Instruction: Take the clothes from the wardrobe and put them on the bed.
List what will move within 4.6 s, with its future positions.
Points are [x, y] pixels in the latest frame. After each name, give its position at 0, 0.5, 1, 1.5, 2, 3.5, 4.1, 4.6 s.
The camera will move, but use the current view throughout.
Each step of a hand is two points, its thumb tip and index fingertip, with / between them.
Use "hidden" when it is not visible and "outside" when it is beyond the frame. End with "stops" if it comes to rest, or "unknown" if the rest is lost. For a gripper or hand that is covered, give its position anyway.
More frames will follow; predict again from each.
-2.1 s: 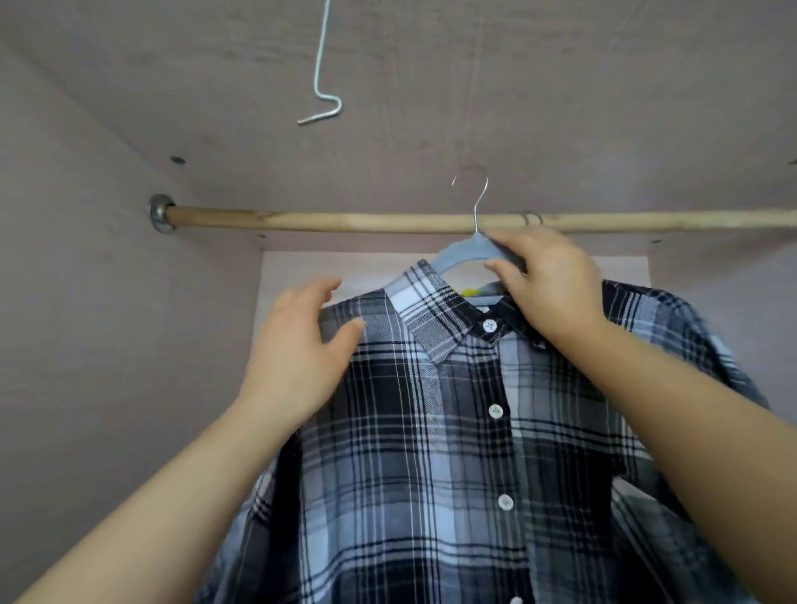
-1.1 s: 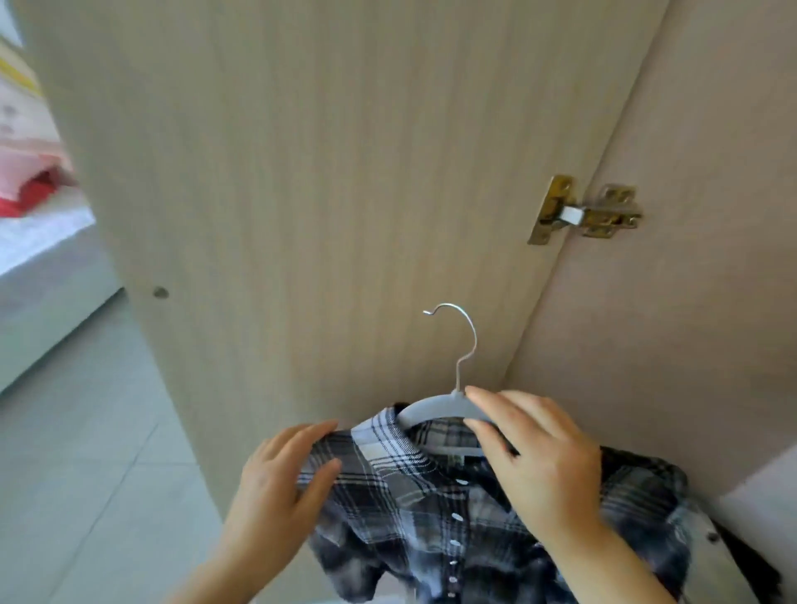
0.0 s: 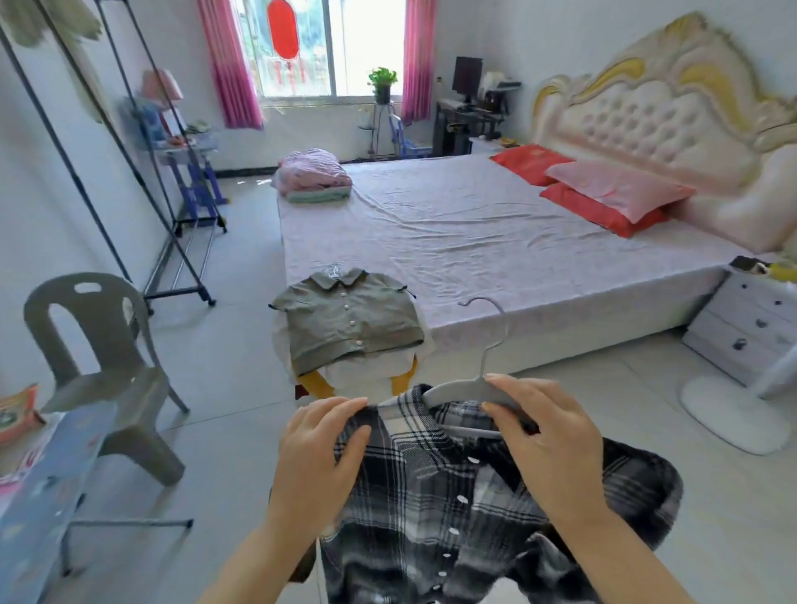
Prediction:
black and white plaid shirt on hanger: [448, 529] [405, 420] [375, 365] [359, 366] [351, 383] hidden hidden hidden
left hand: [365, 427]/[366, 401] [339, 274]/[336, 266] [311, 231]/[308, 220] [306, 220]/[303, 211] [327, 224]/[322, 220] outside unknown
right hand: [486, 407]/[489, 379] [405, 252]/[401, 232] [359, 207]/[356, 195] [338, 205]/[336, 200] [363, 236]/[362, 235] outside unknown

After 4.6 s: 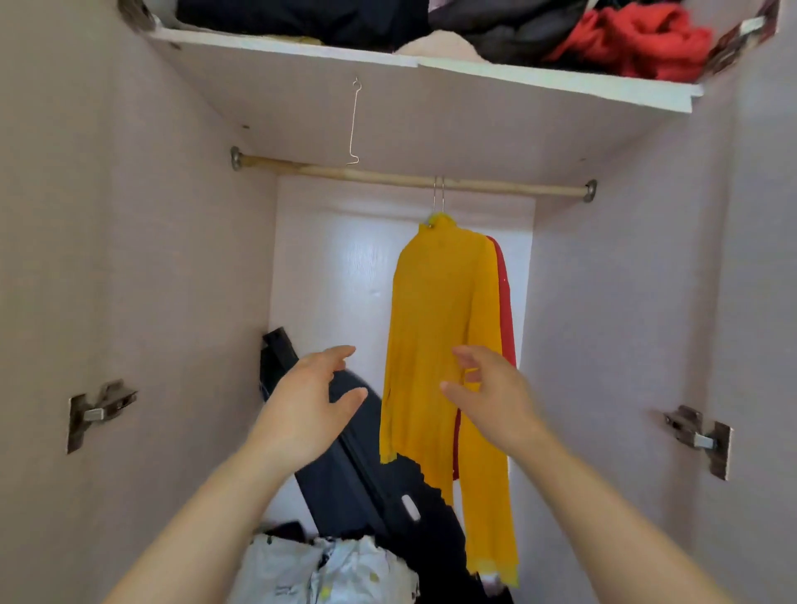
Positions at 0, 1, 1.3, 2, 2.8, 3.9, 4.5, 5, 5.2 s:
yellow ribbed sweater on hanger: [442, 355] [435, 313] [426, 303] [368, 335] outside hidden hidden hidden hidden
left hand: [364, 383]/[358, 335] [365, 258]/[361, 231] [364, 252]/[362, 225] [326, 270]/[316, 257] outside unknown
right hand: [440, 372]/[450, 334] [439, 230]/[445, 211] [440, 224]/[445, 211] [369, 251]/[368, 235] outside unknown

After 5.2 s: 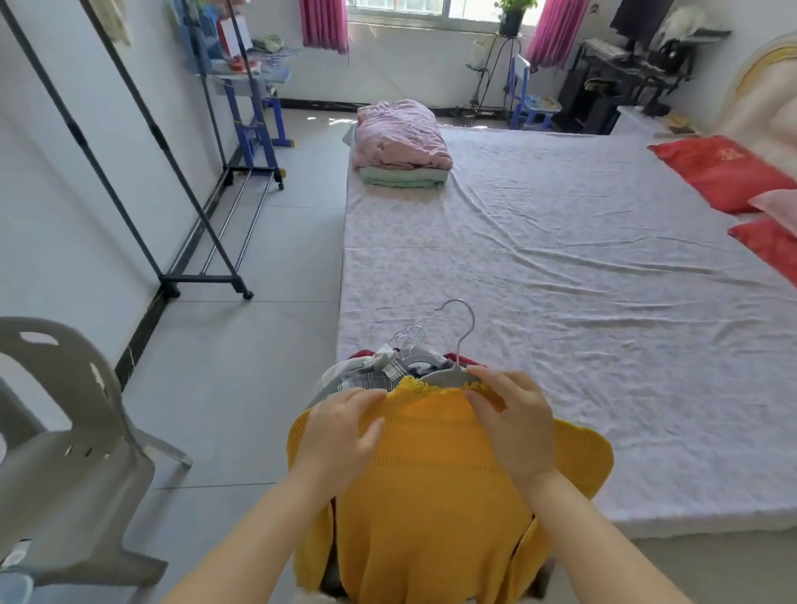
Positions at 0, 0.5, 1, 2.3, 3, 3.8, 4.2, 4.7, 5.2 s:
yellow ribbed sweater on hanger: [436, 504] [416, 480] [407, 478] stops
left hand: [384, 419]/[388, 390] [388, 371]/[375, 349] [424, 365]/[419, 341] unknown
right hand: [465, 394]/[468, 370] [439, 363]/[436, 346] [484, 384]/[485, 365] unknown

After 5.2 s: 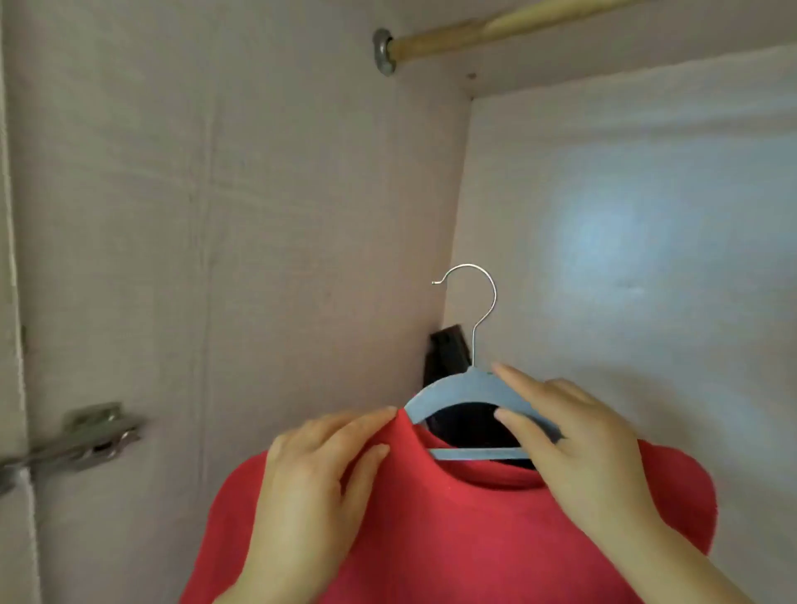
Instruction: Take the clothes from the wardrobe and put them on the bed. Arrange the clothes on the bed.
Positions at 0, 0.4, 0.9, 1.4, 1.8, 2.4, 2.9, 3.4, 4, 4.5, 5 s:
red T-shirt on hanger: [461, 548] outside hidden hidden hidden hidden hidden hidden hidden hidden hidden
left hand: [386, 445]/[394, 401] outside unknown
right hand: [496, 416]/[493, 353] outside unknown

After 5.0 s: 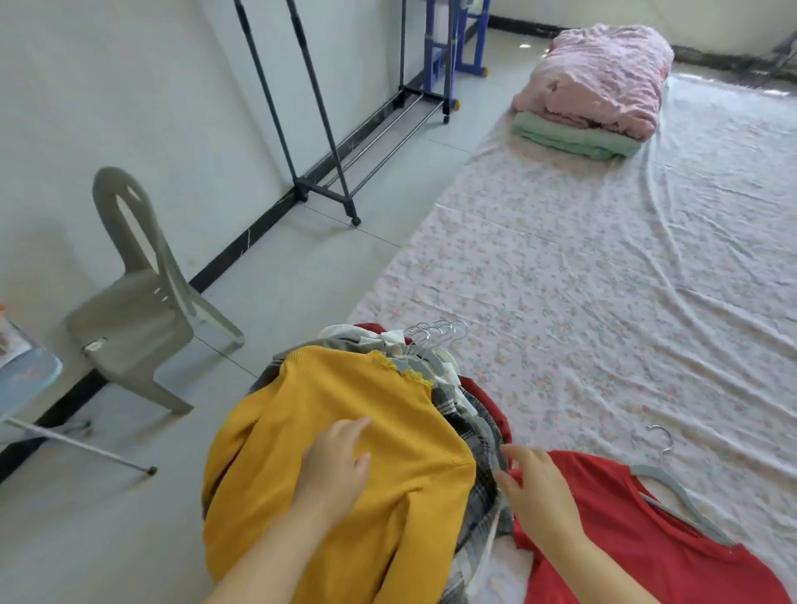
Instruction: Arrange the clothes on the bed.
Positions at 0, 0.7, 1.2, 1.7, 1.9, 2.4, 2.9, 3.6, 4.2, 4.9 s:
yellow ribbed sweater on hanger: [349, 486] [350, 472] [356, 489] outside outside hidden hidden outside outside outside
left hand: [369, 444]/[370, 407] [334, 379]/[342, 354] [345, 407]/[369, 360] outside outside unknown
right hand: [493, 465]/[498, 439] [406, 406]/[425, 381] [397, 455]/[421, 407] outside unknown

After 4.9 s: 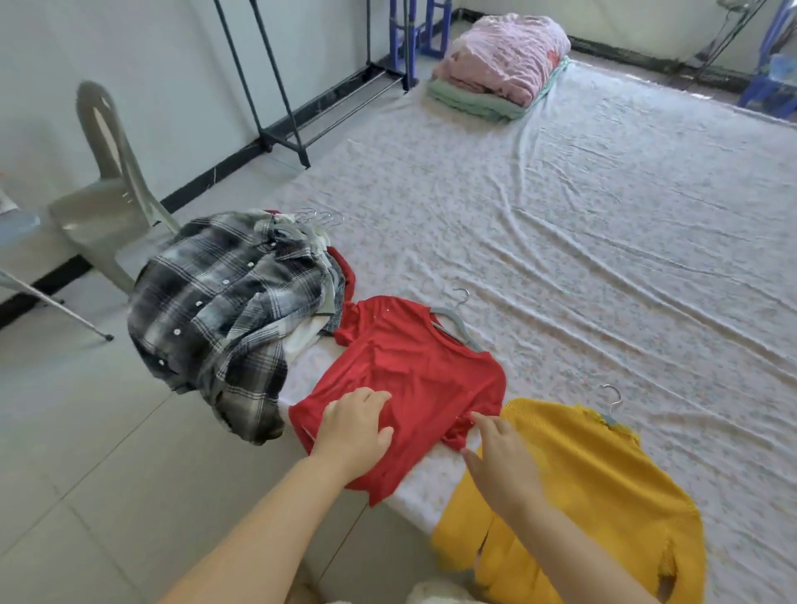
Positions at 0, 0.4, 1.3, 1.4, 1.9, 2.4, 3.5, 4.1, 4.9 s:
black and white plaid shirt on hanger: [224, 311] [224, 311] [224, 311] [224, 311] [239, 316] [200, 275] outside outside outside
left hand: [394, 417]/[391, 381] [201, 376]/[211, 348] [201, 225]/[209, 212] [213, 223]/[222, 211] [221, 226]/[231, 216] [207, 196]/[220, 177] outside outside outside
right hand: [462, 442]/[471, 403] [288, 400]/[305, 365] [255, 238]/[270, 228] [265, 234]/[279, 227] [286, 231]/[294, 228] [215, 189]/[222, 178] outside outside unknown

